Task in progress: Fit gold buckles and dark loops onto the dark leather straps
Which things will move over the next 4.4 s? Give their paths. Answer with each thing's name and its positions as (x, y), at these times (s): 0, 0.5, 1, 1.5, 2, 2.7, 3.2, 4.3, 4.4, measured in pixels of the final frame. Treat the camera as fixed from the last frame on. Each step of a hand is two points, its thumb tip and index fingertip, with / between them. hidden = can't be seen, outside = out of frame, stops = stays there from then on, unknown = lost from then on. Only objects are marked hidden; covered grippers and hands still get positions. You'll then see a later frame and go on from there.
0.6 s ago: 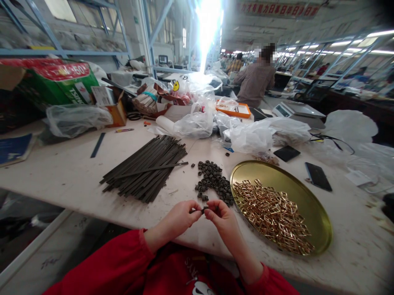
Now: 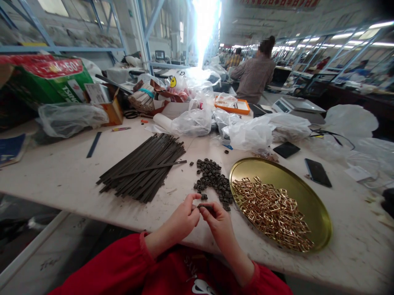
dark leather strap with gold buckle: (202, 206) (200, 221) (202, 224) (214, 235) (215, 242) (213, 244) (177, 209) stops
small dark loop: (201, 206) (198, 226) (199, 223) (203, 236) (203, 242) (207, 241) (206, 214) hidden hidden
dark leather strap: (150, 168) (150, 168) (150, 168) (150, 168) (150, 168) (150, 168) (150, 168) (166, 228) (168, 235)
left hand: (195, 211)/(200, 200) (200, 217)/(201, 200) (201, 232)/(206, 221) (205, 241)/(210, 227) (204, 246)/(195, 262) (205, 240)/(199, 258) (203, 211)/(200, 212) (191, 203)/(194, 202) (203, 201)/(200, 202)
right hand: (203, 208)/(201, 207) (202, 221)/(195, 212) (208, 219)/(209, 220) (207, 229)/(208, 233) (208, 241)/(207, 243) (215, 235)/(204, 225) (211, 214)/(208, 209) (207, 197)/(205, 199) (207, 198)/(207, 201)

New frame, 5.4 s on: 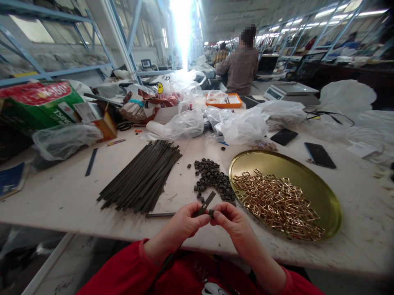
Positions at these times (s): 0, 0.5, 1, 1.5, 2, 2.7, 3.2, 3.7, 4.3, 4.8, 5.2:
dark leather strap: (181, 238) (188, 236) (190, 223) (194, 221) (183, 241) (182, 226) (176, 227) (177, 229) (178, 227) (171, 224) (182, 225)
small dark loop: (211, 213) (214, 220) (212, 216) (216, 214) (223, 211) (219, 207) (218, 209) (220, 209) (198, 220) (181, 228) (197, 218)
left hand: (212, 216)/(207, 216) (216, 224)/(210, 226) (210, 219)/(209, 222) (209, 213)/(210, 223) (199, 219)/(209, 208) (209, 216)/(210, 223) (207, 217)/(208, 224) (208, 214)/(208, 226) (184, 209)/(185, 218) (177, 212)/(181, 216) (192, 218)/(193, 228)
right hand: (215, 212)/(216, 215) (215, 219)/(215, 222) (214, 217)/(212, 218) (216, 214)/(212, 213) (220, 212)/(223, 212) (218, 208)/(222, 209) (221, 211)/(222, 213) (226, 203)/(226, 209) (195, 236)/(192, 227) (185, 230)/(182, 231) (198, 218)/(200, 221)

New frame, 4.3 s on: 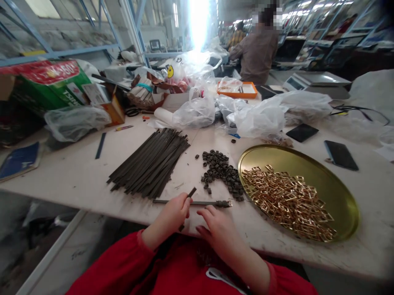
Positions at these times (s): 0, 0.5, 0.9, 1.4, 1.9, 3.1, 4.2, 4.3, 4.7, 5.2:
dark leather strap: (184, 215) (177, 211) (190, 213) (197, 210) (205, 216) (211, 216) (198, 208) (196, 212) (195, 216) (195, 210)
small dark loop: (204, 210) (187, 216) (204, 208) (210, 209) (218, 207) (222, 210) hidden hidden hidden hidden
gold buckle: hidden hidden hidden hidden hidden hidden (239, 188) (226, 200) (217, 203) (216, 202)
left hand: (190, 198)/(190, 207) (183, 200)/(187, 204) (199, 207)/(199, 217) (208, 206)/(206, 215) (209, 214)/(213, 215) (209, 217)/(215, 203) (221, 195)/(219, 201) (222, 196)/(218, 202) (219, 201)/(214, 207) (215, 201)/(211, 205)
right hand: (200, 225)/(197, 216) (190, 218)/(187, 219) (205, 208)/(206, 211) (211, 210)/(211, 211) (218, 209)/(217, 211) (221, 211)/(218, 210) (241, 190)/(241, 197) (230, 200)/(231, 207) (217, 205)/(217, 211) (217, 202)/(218, 207)

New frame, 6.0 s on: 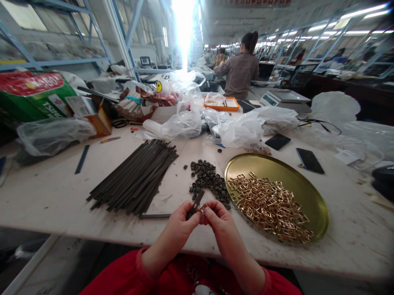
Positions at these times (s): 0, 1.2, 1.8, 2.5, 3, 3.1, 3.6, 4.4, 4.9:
dark leather strap: (185, 221) (187, 222) (195, 224) (200, 226) (199, 228) (199, 229) (200, 229) (201, 233) (190, 214)
gold buckle: (203, 210) (203, 213) (206, 217) (204, 225) (204, 225) (205, 226) (205, 223) (206, 229) (195, 213)
left hand: (205, 211)/(201, 217) (205, 215)/(201, 223) (205, 221)/(209, 225) (208, 224)/(202, 234) (204, 230)/(203, 236) (205, 229)/(203, 237) (208, 231)/(211, 231) (208, 234)/(215, 226) (193, 214)/(194, 216)
right hand: (204, 207)/(205, 210) (204, 214)/(204, 208) (210, 217)/(208, 214) (215, 229)/(210, 230) (207, 231)/(207, 234) (208, 230)/(208, 233) (209, 228)/(210, 231) (211, 222)/(209, 217) (200, 201)/(196, 203)

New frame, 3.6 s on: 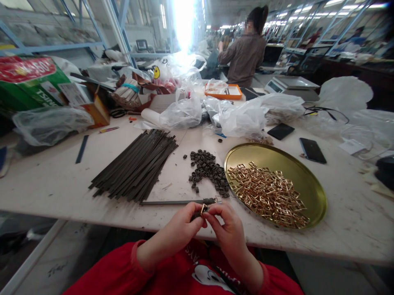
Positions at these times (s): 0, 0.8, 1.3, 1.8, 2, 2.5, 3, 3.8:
dark leather strap: (198, 215) (199, 218) (188, 201) (192, 198) (193, 199) (196, 201) (196, 202) (197, 216)
gold buckle: (203, 209) (204, 215) (193, 201) hidden hidden hidden hidden (201, 210)
small dark loop: hidden hidden hidden (198, 195) (199, 195) (199, 197) (197, 202) (194, 219)
left hand: (205, 217)/(208, 216) (206, 219)/(213, 212) (191, 201)/(193, 203) (192, 198)/(195, 203) (192, 199)/(195, 204) (195, 201)/(198, 210) (193, 205)/(200, 199) (200, 215)/(195, 196)
right hand: (207, 213)/(208, 217) (209, 208)/(207, 204) (199, 190)/(195, 191) (198, 192)/(197, 194) (201, 192)/(199, 195) (202, 193)/(200, 196) (197, 204)/(198, 204) (201, 212)/(198, 206)

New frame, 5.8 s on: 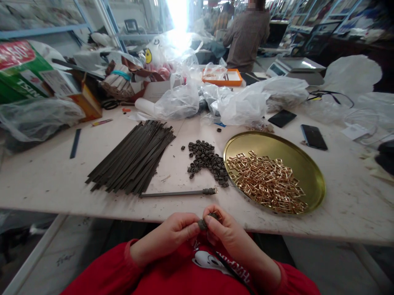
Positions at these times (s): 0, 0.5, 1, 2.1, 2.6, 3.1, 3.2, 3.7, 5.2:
dark leather strap: (217, 246) (217, 245) (209, 229) (173, 209) (177, 202) stops
gold buckle: (215, 215) (216, 219) (210, 218) (214, 207) (215, 203) (216, 200) (216, 199) (216, 199) hidden
small dark loop: (202, 225) (202, 224) (204, 223) (205, 205) (206, 203) (207, 200) (207, 200) (207, 200) hidden
dark leather strap: hidden hidden hidden hidden hidden (145, 158) (151, 171) (179, 197) (186, 212)
left hand: (204, 225)/(200, 243) (203, 226)/(199, 240) (203, 226)/(201, 238) (195, 205)/(191, 209) (169, 163)/(170, 162) (158, 156)/(161, 150) (165, 165)/(170, 161) (181, 200)/(186, 194) (193, 209)/(197, 218)
right hand: (205, 216)/(205, 222) (209, 218)/(203, 224) (211, 223)/(201, 211) (213, 205)/(211, 205) (202, 200)/(199, 193) (208, 196)/(205, 188) (216, 192)/(212, 185) (215, 178)/(214, 180) (211, 194)/(208, 193)

